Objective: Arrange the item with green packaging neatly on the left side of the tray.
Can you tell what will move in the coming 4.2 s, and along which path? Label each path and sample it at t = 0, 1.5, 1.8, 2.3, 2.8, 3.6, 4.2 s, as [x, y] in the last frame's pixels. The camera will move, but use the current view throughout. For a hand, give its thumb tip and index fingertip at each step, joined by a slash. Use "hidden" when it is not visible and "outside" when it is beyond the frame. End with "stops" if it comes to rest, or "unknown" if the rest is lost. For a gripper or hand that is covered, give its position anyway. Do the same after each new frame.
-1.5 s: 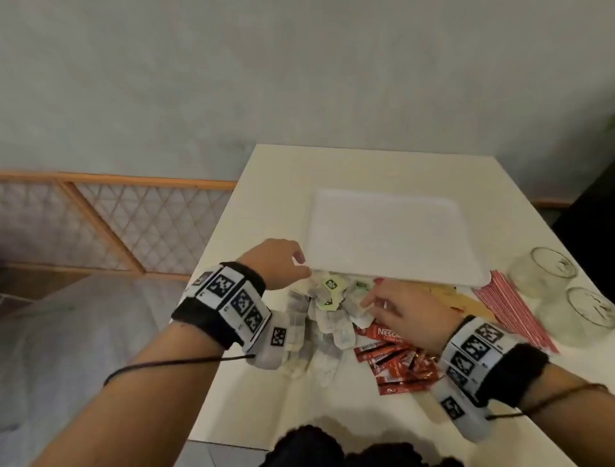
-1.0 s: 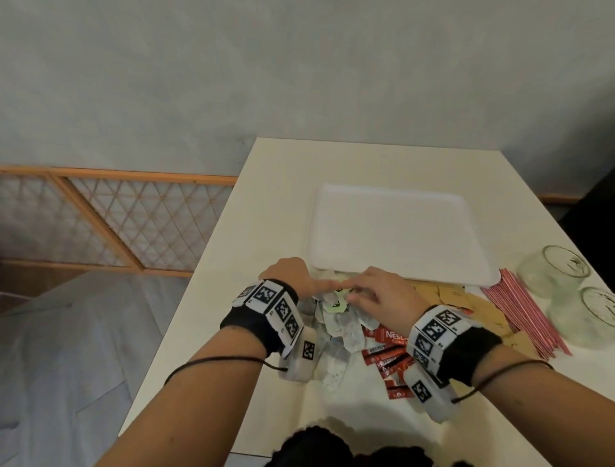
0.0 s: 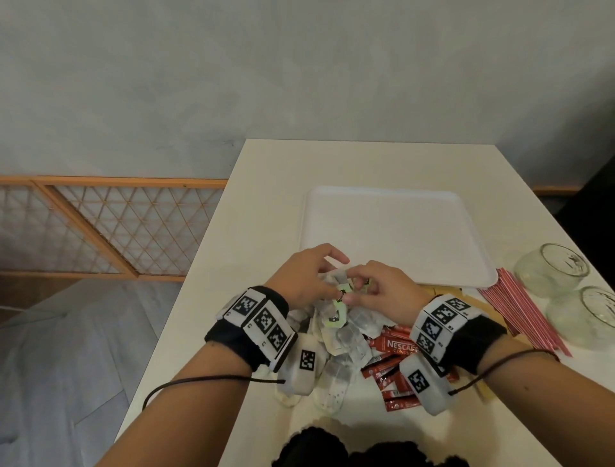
green-tagged tea bag: hidden [338, 216] [320, 189] [316, 177] stops
green-tagged tea bag: hidden [304, 189] [300, 190] [303, 190] [324, 190] [332, 188] [332, 176]
left hand: [340, 294]/[346, 264] [305, 190]/[306, 187] [295, 183]/[303, 184] [297, 185]/[300, 185] [319, 186]/[320, 183] [298, 187]/[302, 183] [350, 207]/[344, 182]
right hand: [341, 296]/[338, 272] [343, 215]/[341, 215] [324, 190]/[320, 186] [320, 172]/[320, 168] [328, 181]/[327, 184] [335, 178]/[334, 178] [337, 187]/[335, 183]

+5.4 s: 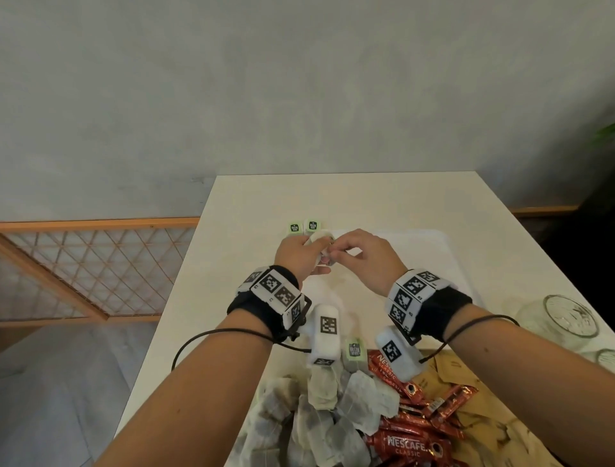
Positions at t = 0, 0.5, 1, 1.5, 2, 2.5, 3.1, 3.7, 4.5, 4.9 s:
green-tagged tea bag: [325, 252] [336, 259] [331, 231] [329, 229] stops
green-tagged tea bag: hidden hidden [293, 247] [313, 242] [314, 237] [317, 248] [296, 238] stops
green-tagged tea bag: hidden hidden hidden hidden hidden hidden hidden [295, 238] [318, 242] [311, 236]
left hand: [326, 238]/[331, 245] [313, 248]/[316, 247] [290, 241]/[291, 243] [310, 233]/[309, 233] [328, 238]/[327, 243] [305, 240]/[308, 237] [259, 226]/[264, 220] [291, 226]/[287, 224] [301, 242]/[293, 231] [299, 244]/[293, 233]
right hand: [333, 252]/[329, 254] [340, 242]/[338, 245] [334, 215]/[331, 217] [309, 229]/[312, 233] [323, 229]/[321, 237] [322, 235]/[321, 238] [299, 226]/[299, 227] [301, 249]/[296, 231] [322, 233]/[321, 233] [313, 229]/[313, 224]

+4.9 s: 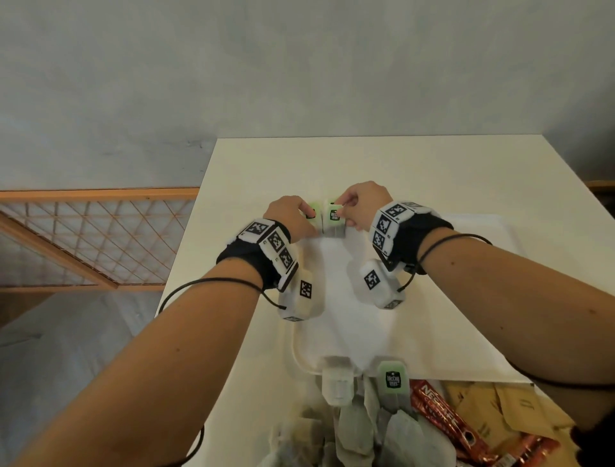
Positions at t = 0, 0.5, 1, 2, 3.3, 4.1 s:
green-tagged tea bag: hidden hidden hidden hidden [386, 289] [357, 219]
left hand: [319, 231]/[312, 217] [361, 331]/[346, 318] [367, 436]/[344, 434] [384, 401]/[368, 396] [383, 297]/[378, 293] [316, 247]/[316, 245]
right hand: [337, 212]/[337, 205] [387, 317]/[378, 307] outside/[381, 422] [436, 458]/[430, 403] [393, 280]/[389, 274] [365, 200]/[359, 204]

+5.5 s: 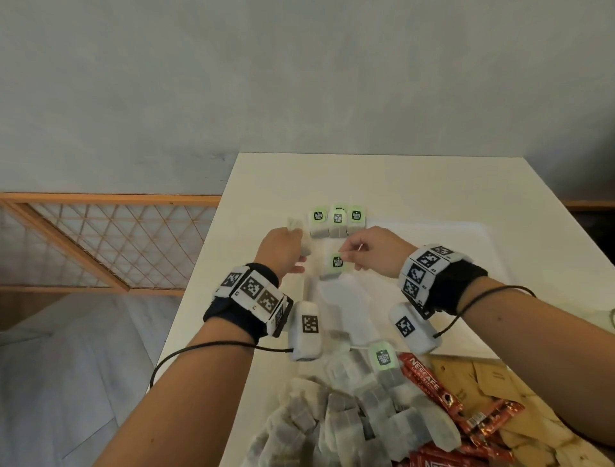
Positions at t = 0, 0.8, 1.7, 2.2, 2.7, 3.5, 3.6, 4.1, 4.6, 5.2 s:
green-tagged tea bag: [332, 265] [323, 230] [319, 226] stops
green-tagged tea bag: hidden hidden [363, 238] [359, 256] [340, 232] [338, 227] stops
green-tagged tea bag: hidden hidden hidden [331, 238] [300, 237] [350, 239] [360, 237] [361, 238] [363, 252] [357, 227]
left hand: [298, 230]/[304, 236] [302, 236]/[307, 240] [379, 240]/[376, 261] [352, 247]/[352, 246] [295, 236]/[306, 241] [350, 235]/[346, 237] [352, 232]/[343, 223] [362, 235]/[359, 229] [344, 244]/[350, 240] [326, 234]/[327, 229]
right hand: [342, 253]/[343, 259] [328, 213]/[326, 211] [382, 228]/[373, 236] [364, 242]/[361, 240] [343, 224]/[344, 220] [356, 230]/[361, 232] [365, 227]/[370, 232] [369, 228]/[369, 230] [370, 243]/[372, 247] [367, 220]/[369, 214]

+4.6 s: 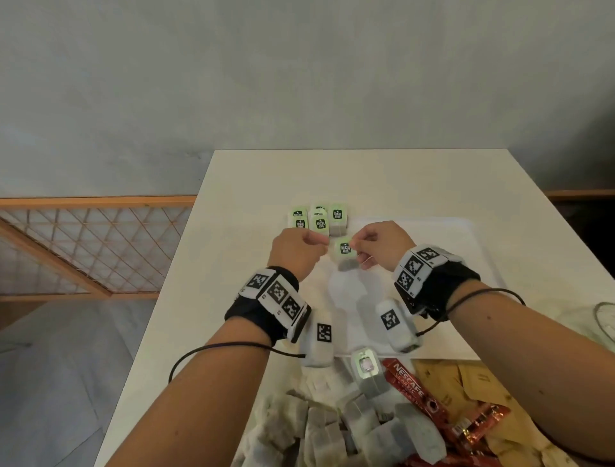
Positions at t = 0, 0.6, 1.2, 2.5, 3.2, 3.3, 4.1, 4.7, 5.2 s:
green-tagged tea bag: [345, 253] [338, 226] stops
green-tagged tea bag: hidden hidden hidden hidden hidden hidden [335, 287] [296, 238] [295, 234]
left hand: [324, 246]/[330, 242] [305, 236]/[305, 231] [336, 379]/[338, 361] [337, 405]/[320, 390] [360, 385]/[356, 372] [348, 384]/[346, 375] [295, 286]/[294, 287] [270, 246]/[268, 253] [296, 248]/[292, 249]
right hand: [351, 244]/[354, 247] [348, 219]/[350, 212] [365, 390]/[359, 369] [409, 399]/[395, 390] [377, 383]/[367, 379] [382, 428]/[364, 407] [345, 272]/[344, 273] [304, 225]/[304, 230] [304, 239]/[303, 236]

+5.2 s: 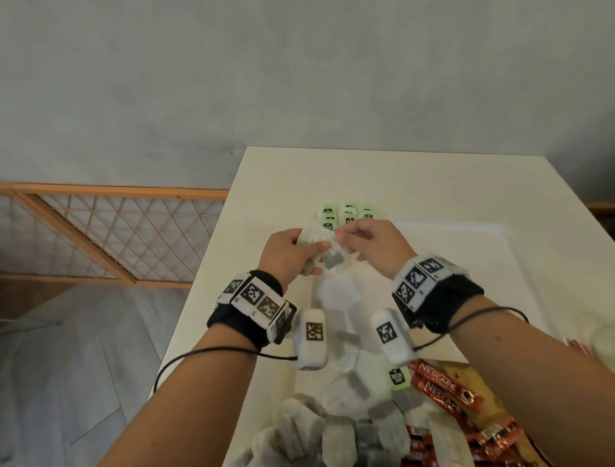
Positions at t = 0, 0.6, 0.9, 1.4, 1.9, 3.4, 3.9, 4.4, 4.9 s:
green-tagged tea bag: [330, 250] [354, 265] [357, 255] [350, 239] [351, 232] stops
green-tagged tea bag: hidden hidden hidden [311, 257] [336, 235] [375, 256] [369, 236] [374, 233] [374, 233]
green-tagged tea bag: hidden hidden hidden hidden [327, 266] [334, 274] [331, 256] [364, 264] [378, 269]
left hand: [329, 244]/[324, 245] [366, 252]/[363, 257] [355, 248]/[350, 258] [315, 240]/[323, 248] [338, 253]/[347, 249] [349, 254]/[348, 260] [328, 260]/[339, 243] [366, 269]/[364, 232] [383, 274]/[384, 273]
right hand: [337, 235]/[336, 233] [374, 253]/[362, 259] [366, 244]/[365, 242] [359, 228]/[361, 231] [355, 229]/[354, 234] [380, 245]/[381, 246] [373, 221]/[380, 216] [368, 258]/[368, 248] [386, 263]/[387, 248]

